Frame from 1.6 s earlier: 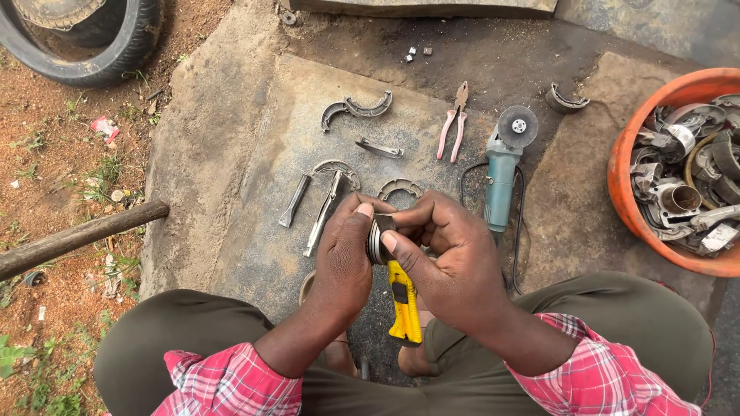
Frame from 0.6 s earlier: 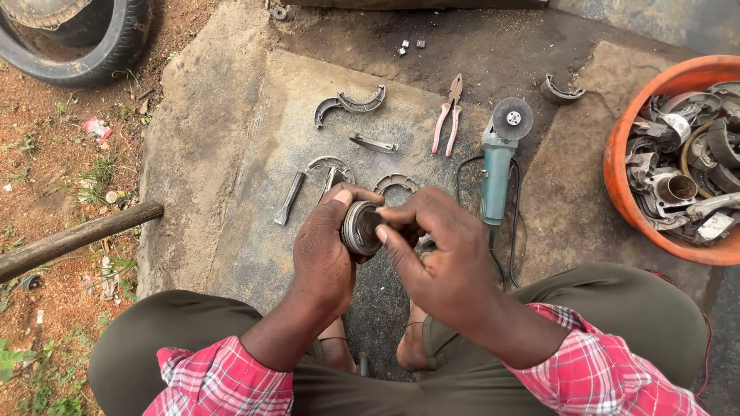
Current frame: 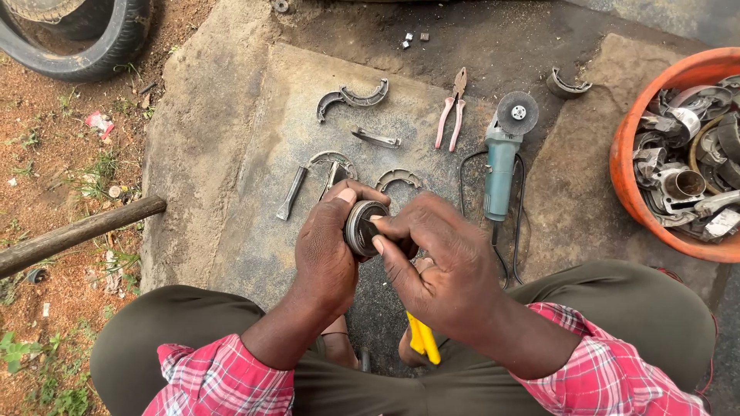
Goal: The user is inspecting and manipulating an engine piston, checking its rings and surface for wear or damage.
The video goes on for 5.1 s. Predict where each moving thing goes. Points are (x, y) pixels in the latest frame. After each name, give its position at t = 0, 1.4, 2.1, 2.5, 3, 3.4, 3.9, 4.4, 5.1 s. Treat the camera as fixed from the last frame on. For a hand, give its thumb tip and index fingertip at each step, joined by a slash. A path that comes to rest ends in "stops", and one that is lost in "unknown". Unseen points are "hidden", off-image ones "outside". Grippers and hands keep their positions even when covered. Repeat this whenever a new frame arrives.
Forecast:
metal engine piston: (364, 228) (377, 232) (374, 232) (374, 232) (370, 231) (371, 232) (375, 227) (345, 211) (358, 209)
yellow utility knife: (419, 324) (452, 226) (445, 228) (444, 229) (499, 237) (506, 232) (505, 222) (487, 223) (493, 223)
left hand: (339, 193)/(378, 201) (359, 193)/(384, 213) (358, 192)/(379, 214) (359, 192)/(384, 209) (357, 190)/(386, 207) (358, 190)/(387, 210) (360, 190)/(386, 209) (338, 178)/(364, 189) (360, 197)/(361, 181)
right hand: (380, 242)/(383, 224) (390, 221)/(385, 200) (386, 221)/(378, 202) (385, 223)/(381, 205) (379, 239)/(372, 221) (385, 243)/(375, 224) (389, 242)/(375, 227) (371, 240)/(366, 229) (378, 238)/(375, 230)

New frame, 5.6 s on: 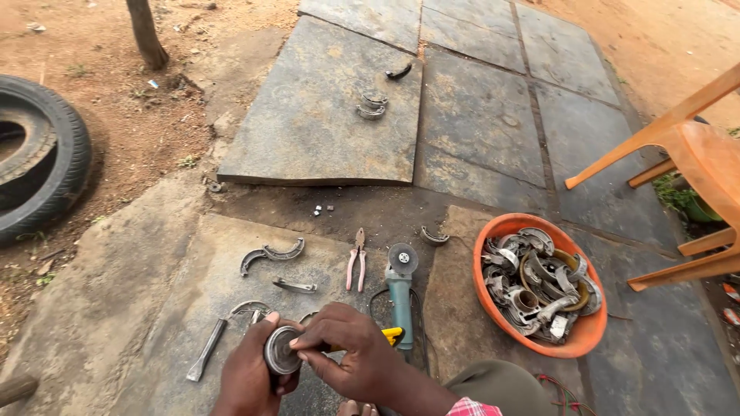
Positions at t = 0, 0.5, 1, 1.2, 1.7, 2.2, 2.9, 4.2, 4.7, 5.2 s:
yellow utility knife: (386, 336) (338, 335) (332, 340) (316, 364) (330, 361) (329, 364) (335, 355) (344, 355) (335, 357) (334, 359)
left hand: (266, 319)/(295, 332) (260, 321)/(283, 309) (262, 323)/(279, 316) (262, 330)/(282, 320) (257, 336)/(275, 325) (261, 340)/(278, 325) (272, 335)/(293, 324) (267, 346)/(293, 324) stops
right hand: (300, 365)/(294, 352) (299, 336)/(300, 322) (295, 344)/(297, 330) (289, 352)/(294, 334) (301, 341)/(307, 330) (297, 352)/(303, 339) (301, 348)/(302, 333) (296, 360)/(300, 346) stops

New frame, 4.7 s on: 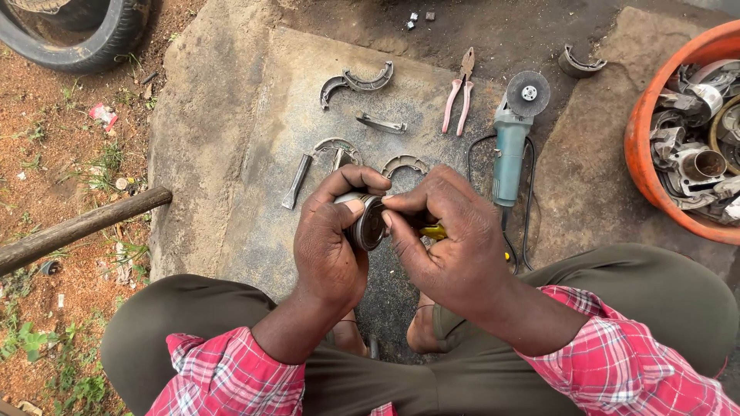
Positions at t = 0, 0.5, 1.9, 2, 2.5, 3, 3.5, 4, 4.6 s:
metal engine piston: (365, 221) (364, 221) (367, 225) (375, 223) (366, 227) (367, 227) (369, 229) (381, 188) (398, 207)
yellow utility knife: (436, 231) (434, 234) (438, 230) (436, 244) (425, 246) (419, 262) (413, 278) (439, 237) hidden
left hand: (346, 206)/(374, 181) (345, 203)/(373, 180) (342, 205)/(370, 184) (351, 202)/(381, 181) (346, 209)/(388, 163) (340, 200)/(385, 163) (346, 204)/(391, 166) (375, 204)/(387, 154) (410, 239)/(407, 163)
right hand: (385, 226)/(391, 212) (384, 226)/(392, 211) (388, 227)/(392, 210) (389, 229)/(395, 212) (383, 227)/(391, 211) (377, 227)/(385, 210) (379, 232)/(388, 209) (418, 206)/(428, 192) (430, 236)/(448, 228)

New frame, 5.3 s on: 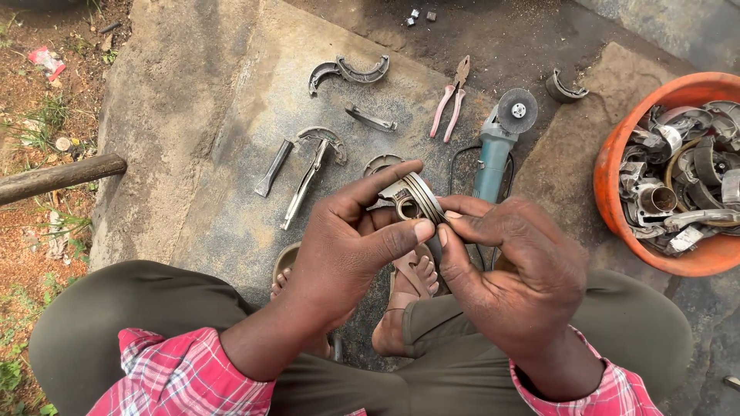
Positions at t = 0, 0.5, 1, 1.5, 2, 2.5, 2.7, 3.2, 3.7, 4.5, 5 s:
metal engine piston: (413, 201) (415, 197) (424, 209) (416, 195) (425, 205) (419, 199) (411, 194) (415, 195) (403, 189) (411, 190) (399, 187)
left hand: (426, 236)/(420, 164) (411, 210)/(414, 158) (435, 237)/(430, 165) (422, 230)/(411, 164) (433, 241)/(419, 171) (423, 232)/(408, 169) (432, 237)/(409, 159) (429, 228)/(401, 154) (413, 223)/(393, 158) (410, 215)/(408, 155) (386, 195)/(402, 148)
right hand: (441, 229)/(458, 221) (443, 219)/(461, 214) (445, 216)/(460, 208) (442, 215)/(454, 206) (445, 218)/(461, 210) (443, 219)/(459, 213) (441, 223)/(456, 214) (443, 221)/(459, 212) (436, 221)/(450, 210) (439, 218)/(450, 202) (438, 218)/(449, 203)

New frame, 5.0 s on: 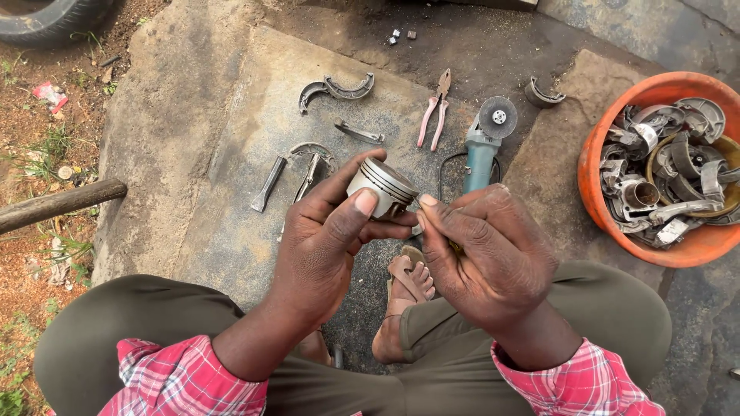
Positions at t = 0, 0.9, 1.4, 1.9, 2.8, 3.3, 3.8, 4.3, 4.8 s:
metal engine piston: (382, 190) (382, 188) (395, 201) (382, 192) (383, 189) (386, 191) (387, 195) (385, 191) (377, 191)
left hand: (368, 197)/(383, 153) (389, 216)/(380, 157) (396, 218)/(399, 174) (369, 196)/(382, 157) (394, 220)/(380, 165) (391, 214)/(386, 171) (380, 210)/(383, 171) (391, 211)/(396, 188) (381, 205)/(398, 196)

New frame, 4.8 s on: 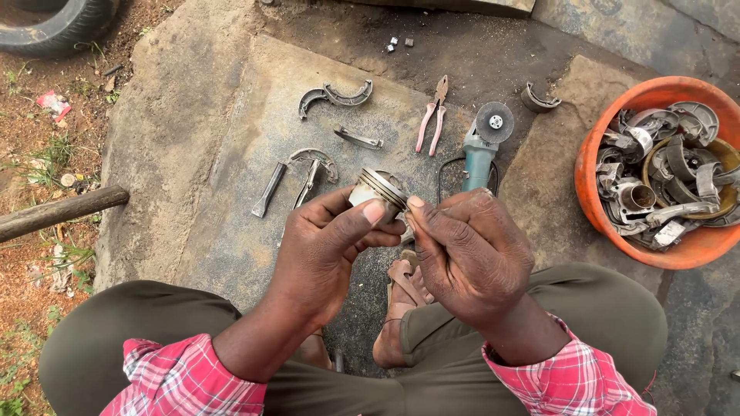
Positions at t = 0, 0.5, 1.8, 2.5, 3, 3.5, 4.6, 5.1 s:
left hand: (380, 210)/(397, 202) (388, 219)/(400, 203) (403, 238)/(390, 179) (400, 227)/(378, 180) (390, 221)/(361, 173) (400, 233)/(373, 182) (379, 216)/(362, 181) (375, 215)/(361, 174)

